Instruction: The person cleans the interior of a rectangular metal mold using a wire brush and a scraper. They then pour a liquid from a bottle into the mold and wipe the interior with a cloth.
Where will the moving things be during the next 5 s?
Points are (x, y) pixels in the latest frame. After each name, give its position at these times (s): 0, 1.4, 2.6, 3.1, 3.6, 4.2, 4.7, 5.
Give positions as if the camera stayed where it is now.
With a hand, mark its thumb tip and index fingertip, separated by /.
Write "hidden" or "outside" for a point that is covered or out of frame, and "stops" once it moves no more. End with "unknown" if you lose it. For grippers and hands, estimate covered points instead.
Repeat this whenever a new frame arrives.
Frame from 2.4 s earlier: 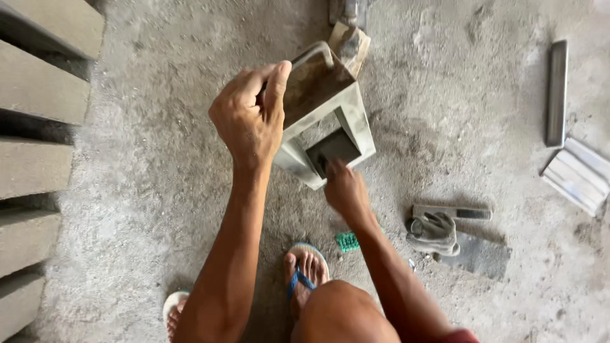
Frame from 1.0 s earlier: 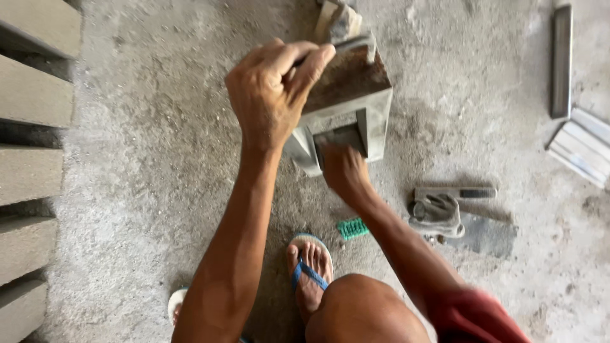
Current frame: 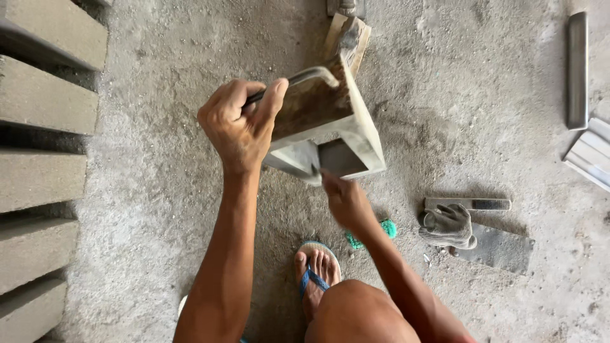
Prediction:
rectangular metal mold: (319, 124) (276, 125) (266, 101) (277, 105) (277, 103) (275, 104) (280, 105) (279, 121)
small metal scraper: (316, 171) (285, 165) (289, 140) (285, 162) (289, 137) (268, 146) (301, 167) (326, 162)
left hand: (283, 80)/(268, 97) (262, 81)/(252, 86) (229, 83)/(219, 73) (241, 84)/(227, 73) (237, 86)/(226, 81) (236, 80)/(224, 73) (244, 89)/(234, 82) (253, 102)/(243, 97)
right hand: (324, 176)/(323, 202) (288, 175)/(283, 161) (289, 153)/(286, 142) (288, 175)/(282, 163) (272, 154)/(276, 135) (265, 159)/(259, 151) (302, 176)/(301, 166) (337, 171)/(331, 182)

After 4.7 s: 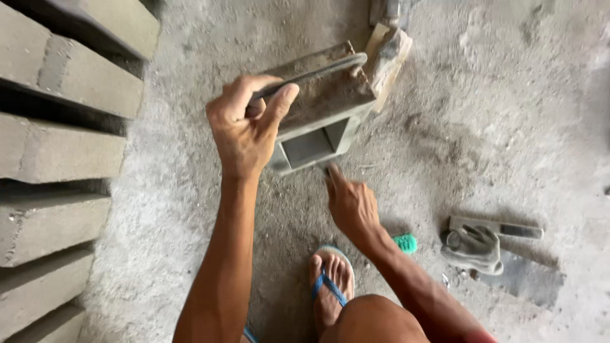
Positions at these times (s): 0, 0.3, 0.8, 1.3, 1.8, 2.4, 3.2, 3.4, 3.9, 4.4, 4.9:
rectangular metal mold: (319, 107) (317, 122) (286, 152) (306, 156) (292, 140) (287, 131) (287, 132) (288, 133) (291, 134) (289, 134) (301, 142)
small metal scraper: (329, 171) (354, 168) (391, 197) (330, 194) (268, 175) (274, 163) (263, 171) (269, 181) (286, 177) (304, 174) (325, 170)
left hand: (292, 88)/(282, 81) (301, 102)/(291, 96) (395, 143)/(392, 135) (212, 146)/(218, 142) (206, 147)/(216, 173) (200, 131)/(212, 157) (199, 134)/(213, 157) (202, 132)/(213, 156) (202, 134)/(213, 156) (200, 136)/(214, 157) (213, 143)/(225, 171)
right hand: (329, 180)/(328, 169) (365, 178)/(357, 189) (400, 206)/(387, 197) (329, 206)/(325, 189) (269, 180)/(273, 191) (272, 169)/(277, 173) (264, 174)/(267, 179) (267, 190)/(266, 190) (307, 147)/(316, 152) (280, 158)/(289, 159) (322, 180)/(321, 174)

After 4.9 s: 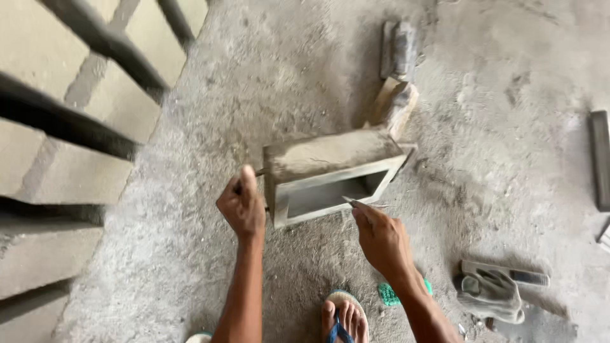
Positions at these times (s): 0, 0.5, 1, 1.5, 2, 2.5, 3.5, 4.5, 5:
rectangular metal mold: (334, 173) (395, 139) (374, 127) (395, 148) (382, 141) (417, 152) (429, 172) (418, 173) (418, 165)
small metal scraper: (355, 203) (342, 160) (352, 190) (365, 194) (349, 203) (367, 189) (346, 188) (359, 215) (350, 201)
left hand: (247, 168)/(254, 198) (390, 91)/(341, 114) (356, 75)/(316, 102) (396, 139)/(384, 115) (377, 95)/(367, 84) (424, 120)/(415, 106) (434, 129)/(423, 119) (426, 134)/(413, 124) (417, 130)/(402, 119)
right hand: (353, 213)/(349, 208) (346, 165)/(338, 164) (362, 195)/(352, 197) (374, 213)/(367, 191) (344, 215)/(338, 211) (370, 201)/(362, 209) (343, 190)/(345, 194) (363, 228)/(346, 216) (352, 210)/(341, 195)

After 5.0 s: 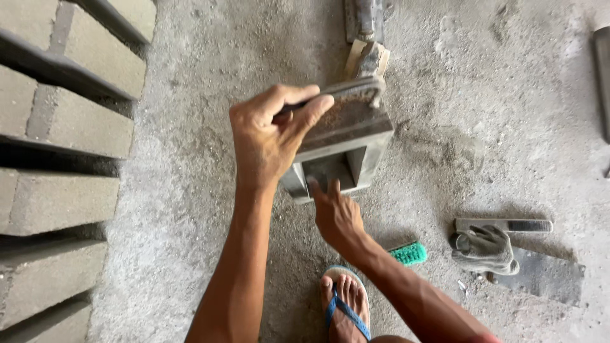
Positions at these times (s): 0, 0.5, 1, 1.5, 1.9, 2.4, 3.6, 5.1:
rectangular metal mold: (338, 141) (357, 158) (355, 155) (345, 184) (337, 183) stops
small metal scraper: (319, 182) (378, 209) (388, 199) (438, 170) (438, 197) (486, 244) (451, 211) (453, 197)
left hand: (326, 106)/(317, 97) (366, 124)/(347, 118) (374, 111)/(338, 140) (267, 170)/(272, 184) (416, 164)/(420, 164) (500, 212)/(497, 221) (495, 187)/(488, 186) (482, 169)/(468, 191)
right hand: (323, 191)/(311, 178) (391, 221)/(384, 228) (427, 185)/(402, 178) (449, 174)/(436, 176) (454, 208)/(440, 212) (514, 258)/(502, 260) (492, 228)/(474, 234) (500, 226)/(480, 233)

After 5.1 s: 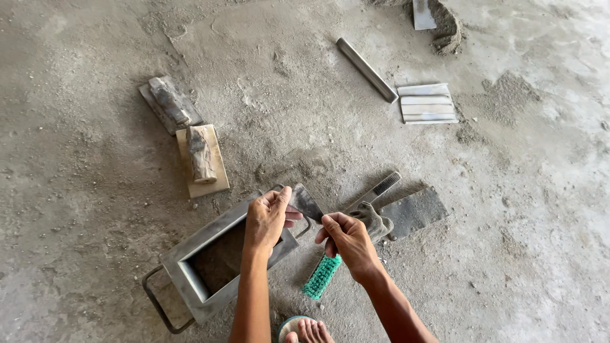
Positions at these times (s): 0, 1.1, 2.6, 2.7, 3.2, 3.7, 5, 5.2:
small metal scraper: (308, 205) (359, 198) (406, 178) stops
shiny metal tube: (367, 70) (367, 70) (367, 70) (367, 70) (367, 70) (369, 70) (362, 126) (372, 132)
left hand: (288, 188)/(292, 207) (310, 194)/(318, 194) (407, 137)/(403, 144) (406, 131)/(401, 137) (394, 84)/(381, 85) (393, 73)/(378, 78) (351, 117)/(348, 137) (374, 117)/(353, 121)
right hand: (325, 216)/(318, 230) (361, 221)/(355, 223) (418, 160)/(409, 159) (414, 155)/(406, 154) (399, 114)/(396, 114) (397, 94)/(396, 91) (362, 145)/(365, 148) (376, 161)/(375, 156)

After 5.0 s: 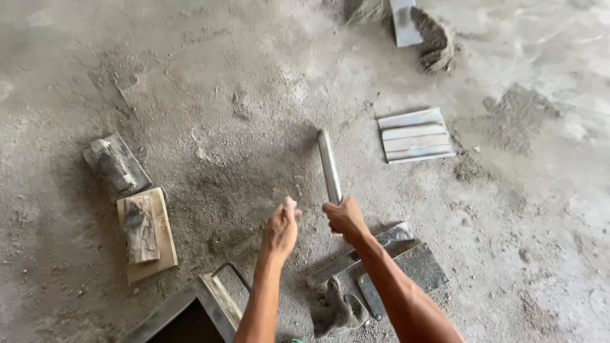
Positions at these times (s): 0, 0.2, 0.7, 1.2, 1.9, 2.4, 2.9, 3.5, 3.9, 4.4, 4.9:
shiny metal tube: (331, 176) (332, 193) outside outside outside outside outside outside outside stops
left hand: (288, 194)/(298, 207) (310, 199)/(297, 193) (233, 276)/(246, 296) (239, 288)/(257, 279) outside/(359, 329) outside outside outside outside outside outside
right hand: (326, 206)/(334, 206) (330, 243)/(336, 227) outside outside outside outside outside outside outside outside outside

